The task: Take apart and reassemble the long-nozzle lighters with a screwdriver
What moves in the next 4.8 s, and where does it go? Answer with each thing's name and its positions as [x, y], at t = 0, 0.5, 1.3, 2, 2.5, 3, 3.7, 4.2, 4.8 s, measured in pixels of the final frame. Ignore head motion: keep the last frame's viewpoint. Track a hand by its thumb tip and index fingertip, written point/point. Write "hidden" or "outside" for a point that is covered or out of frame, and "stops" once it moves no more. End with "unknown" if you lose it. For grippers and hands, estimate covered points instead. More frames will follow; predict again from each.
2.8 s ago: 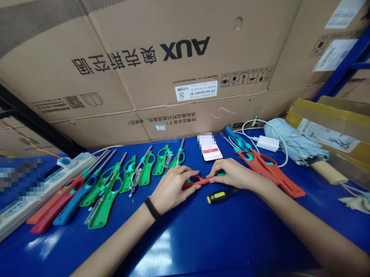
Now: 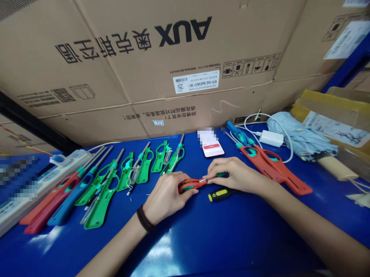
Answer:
left hand: [197, 190]/[196, 187] [195, 191]/[199, 184] [192, 190]/[196, 175] [191, 184]/[194, 169] [191, 190]/[192, 174] [192, 190]/[193, 177] stops

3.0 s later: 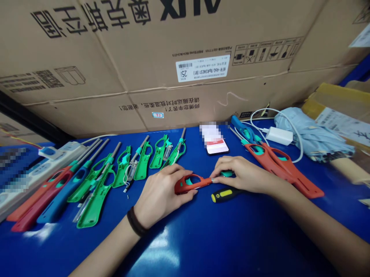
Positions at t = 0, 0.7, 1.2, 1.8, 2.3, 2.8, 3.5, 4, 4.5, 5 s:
orange long-nozzle lighter: [194, 182] [195, 182] [195, 181] [195, 181] [195, 181] [195, 182] [196, 180] [196, 181] [198, 185] [203, 182]
left hand: [194, 190]/[194, 175] [195, 189]/[195, 175] [195, 188]/[195, 175] [195, 187]/[195, 176] [198, 188]/[196, 174] [198, 189]/[195, 174] [199, 188]/[197, 174] [199, 188]/[196, 175] [202, 193]/[202, 179] [199, 188]/[201, 174]
right hand: [214, 180]/[211, 181] [215, 181]/[211, 181] [214, 182]/[211, 181] [214, 182]/[211, 181] [214, 183]/[211, 182] [214, 181]/[211, 182] [214, 180]/[210, 179] [214, 182]/[210, 178] [207, 191]/[204, 182] [207, 189]/[205, 183]

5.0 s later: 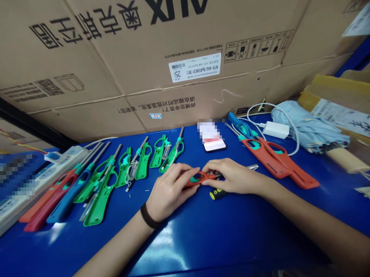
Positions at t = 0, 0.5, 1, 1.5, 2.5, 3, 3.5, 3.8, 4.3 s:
orange long-nozzle lighter: [200, 178] [197, 181] [204, 162] [200, 161] [184, 157] [185, 157] [187, 160] [189, 171] [182, 195]
left hand: [196, 184]/[198, 171] [197, 189]/[185, 190] [179, 180]/[179, 168] [170, 162]/[165, 171] [159, 149]/[149, 162] [160, 151]/[150, 161] [164, 153]/[162, 160] [168, 166]/[157, 187] [185, 182]/[182, 207]
right hand: [204, 184]/[203, 179] [203, 185]/[203, 184] [213, 166]/[209, 162] [208, 169]/[209, 169] [220, 161]/[223, 156] [220, 162]/[220, 159] [209, 164]/[206, 160] [213, 169]/[208, 166] [207, 185]/[199, 179]

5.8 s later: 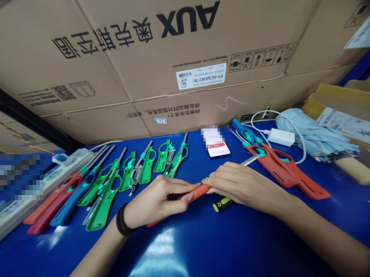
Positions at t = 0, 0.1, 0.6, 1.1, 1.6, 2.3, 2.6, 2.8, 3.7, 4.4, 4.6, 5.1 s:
orange long-nozzle lighter: [191, 195] [191, 195] [190, 194] [189, 197] [187, 213] [187, 194] [188, 195] [187, 196] [192, 204] [189, 196] [185, 193] [198, 181]
left hand: [196, 198]/[206, 195] [196, 200]/[203, 201] [193, 199]/[202, 190] [193, 202]/[192, 213] [207, 192]/[202, 219] [208, 191]/[191, 204] [207, 194]/[188, 205] [206, 195]/[187, 205] [207, 204]/[199, 211] [207, 197]/[197, 200] [206, 189]/[198, 199] [189, 168]/[202, 191]
right hand: [212, 191]/[207, 188] [213, 192]/[206, 188] [213, 191]/[205, 186] [220, 188]/[206, 186] [217, 197]/[204, 195] [225, 149]/[218, 144] [216, 165]/[211, 157] [206, 182]/[201, 172] [212, 200]/[206, 187] [208, 195]/[198, 176] [214, 169]/[204, 159] [222, 150]/[219, 146]

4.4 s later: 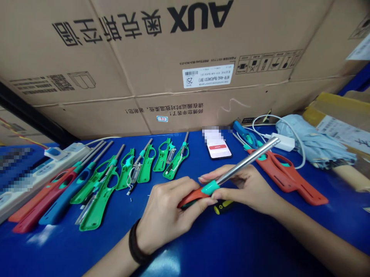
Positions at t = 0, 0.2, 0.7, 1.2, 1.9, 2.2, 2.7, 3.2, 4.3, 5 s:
orange long-nozzle lighter: [192, 197] [188, 194] [201, 182] [201, 172] [193, 201] [188, 201] [194, 199] [194, 199] [194, 199] [202, 199]
black and yellow screwdriver: [225, 205] [225, 205] [225, 205] [225, 205] [225, 205] [225, 205] [225, 205] [234, 206] [236, 203] [147, 180]
left hand: [211, 199]/[200, 201] [210, 191]/[200, 201] [193, 168]/[204, 192] [194, 168]/[193, 196] [167, 233]/[167, 214] [155, 218]/[157, 202] [147, 196]/[146, 199] [149, 205]/[149, 212] [157, 224]/[158, 201] [170, 216]/[171, 197]
right hand: [213, 197]/[203, 177] [220, 171]/[208, 160] [226, 152]/[222, 148] [231, 146]/[230, 144] [225, 156]/[236, 163] [221, 168]/[231, 174] [231, 165]/[236, 169] [228, 206]/[226, 198] [229, 215]/[223, 202] [157, 178]/[158, 161]

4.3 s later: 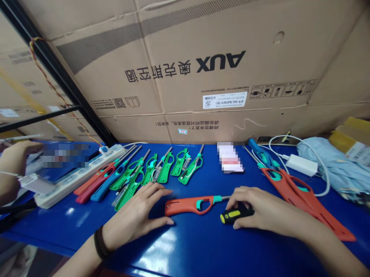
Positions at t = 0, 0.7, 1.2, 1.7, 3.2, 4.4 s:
orange long-nozzle lighter: [203, 205] [211, 206] stops
black and yellow screwdriver: [240, 213] [179, 176] [179, 173] [177, 174] [170, 175] [175, 179]
left hand: [170, 217]/[173, 199] [181, 215]/[183, 199] [181, 214]/[184, 199] [182, 213]/[184, 197] [181, 212]/[184, 198] [182, 211]/[182, 201]
right hand: [235, 226]/[230, 213] [177, 176]/[179, 164] [178, 174]/[179, 162] [175, 174]/[177, 163] [162, 174]/[152, 172] [173, 182]/[164, 176]

